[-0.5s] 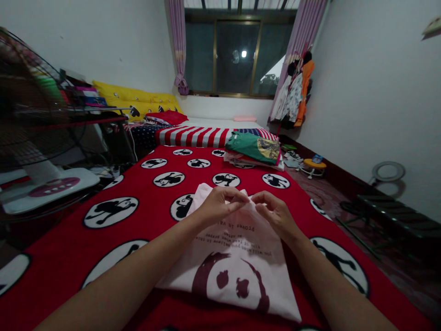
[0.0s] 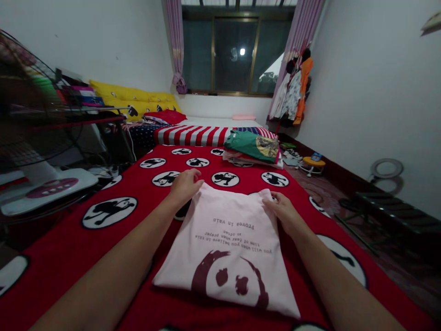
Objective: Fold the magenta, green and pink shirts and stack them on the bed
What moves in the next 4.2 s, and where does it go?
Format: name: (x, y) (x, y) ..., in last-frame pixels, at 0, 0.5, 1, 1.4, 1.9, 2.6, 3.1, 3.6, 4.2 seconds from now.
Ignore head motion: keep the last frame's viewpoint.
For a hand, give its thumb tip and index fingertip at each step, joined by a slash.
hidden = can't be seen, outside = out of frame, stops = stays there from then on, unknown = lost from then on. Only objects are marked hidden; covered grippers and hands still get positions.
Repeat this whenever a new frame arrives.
left hand: (206, 181)/(203, 177) (208, 188)/(203, 187) (209, 189)/(205, 182) (206, 191)/(204, 178) (231, 210)/(235, 196) (224, 201)/(223, 186) (209, 194)/(203, 184) (210, 195)/(208, 194) (208, 198)/(208, 194)
right hand: (262, 200)/(265, 193) (259, 201)/(264, 189) (260, 200)/(264, 188) (264, 200)/(269, 189) (240, 214)/(239, 197) (249, 203)/(250, 188) (258, 202)/(269, 196) (258, 204)/(261, 200) (260, 199)/(260, 195)

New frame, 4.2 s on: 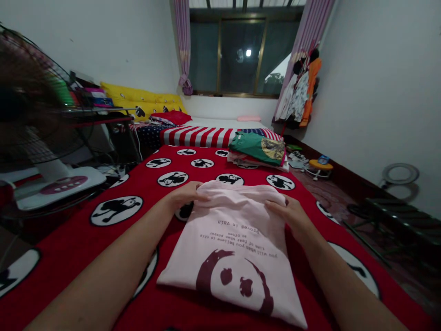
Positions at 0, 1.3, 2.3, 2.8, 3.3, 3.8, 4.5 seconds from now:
pink printed T-shirt: (236, 246) (237, 203) (234, 202) (233, 202) (234, 203) (233, 203) (236, 207)
left hand: (212, 200)/(212, 195) (232, 197)/(235, 182) unknown
right hand: (265, 203)/(264, 198) (245, 193)/(242, 184) (240, 204)/(240, 192) (239, 204)/(241, 188) (237, 208)/(237, 193) (237, 208)/(237, 193) (250, 194)/(248, 194)

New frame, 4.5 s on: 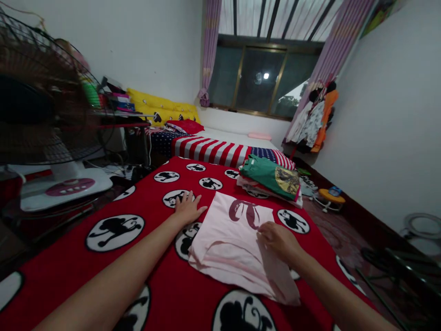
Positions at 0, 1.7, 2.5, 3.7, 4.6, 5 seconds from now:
pink printed T-shirt: (241, 244) (269, 175) (271, 176) (271, 176) (268, 174) (259, 173)
left hand: (207, 206)/(200, 196) (207, 199)/(201, 191) (206, 199)/(201, 191) (206, 198)/(200, 191) (200, 193)/(201, 190) (199, 179)/(199, 176)
right hand: (260, 234)/(257, 233) (284, 173)/(293, 172) (233, 216)/(228, 217) (233, 220)/(230, 220) (263, 174)/(265, 171) (245, 196)/(244, 198)

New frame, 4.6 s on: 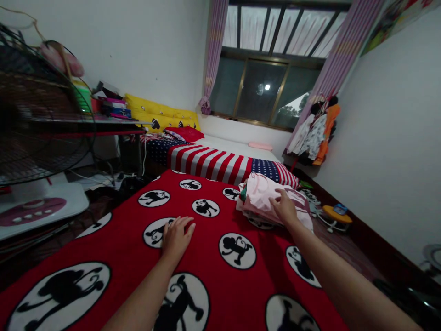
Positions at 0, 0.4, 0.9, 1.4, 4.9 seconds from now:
pink printed T-shirt: (274, 200) (264, 202) (188, 252) (188, 256) (175, 264)
green printed T-shirt: (243, 194) (243, 194) (243, 194) (243, 194) (144, 195)
left hand: (192, 225)/(194, 219) (190, 211)/(191, 205) (230, 261)/(239, 243) (217, 247)/(221, 233) (151, 199)/(154, 185)
right hand: (269, 201)/(270, 197) (248, 238)/(246, 241) (253, 218)/(254, 222) (275, 220)/(272, 221) (262, 198)/(260, 190)

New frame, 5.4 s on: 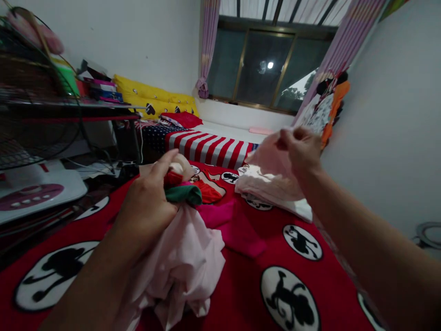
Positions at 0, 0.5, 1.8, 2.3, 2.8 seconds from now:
pink printed T-shirt: (179, 265) (170, 286) (162, 184) (197, 178) (201, 182)
green printed T-shirt: (183, 194) (180, 216) (158, 89) hidden hidden
magenta shirt: (233, 226) (232, 238) (229, 204) (107, 193) (105, 215)
red and beige garment: (203, 187) (166, 198) hidden hidden hidden
leopard-print garment: hidden hidden (123, 148) (144, 168) (142, 201)
white T-shirt with blue lettering: (274, 167) (226, 161) (196, 119) (176, 193) (188, 198)
left hand: (181, 191)/(178, 151) (182, 207)/(195, 204) (164, 91)/(161, 90) (156, 210)/(166, 203) (163, 242)/(178, 233)
right hand: (280, 139)/(270, 146) (235, 183)/(230, 186) (207, 256)/(201, 257) (205, 257)/(199, 259) (203, 256)/(198, 259)

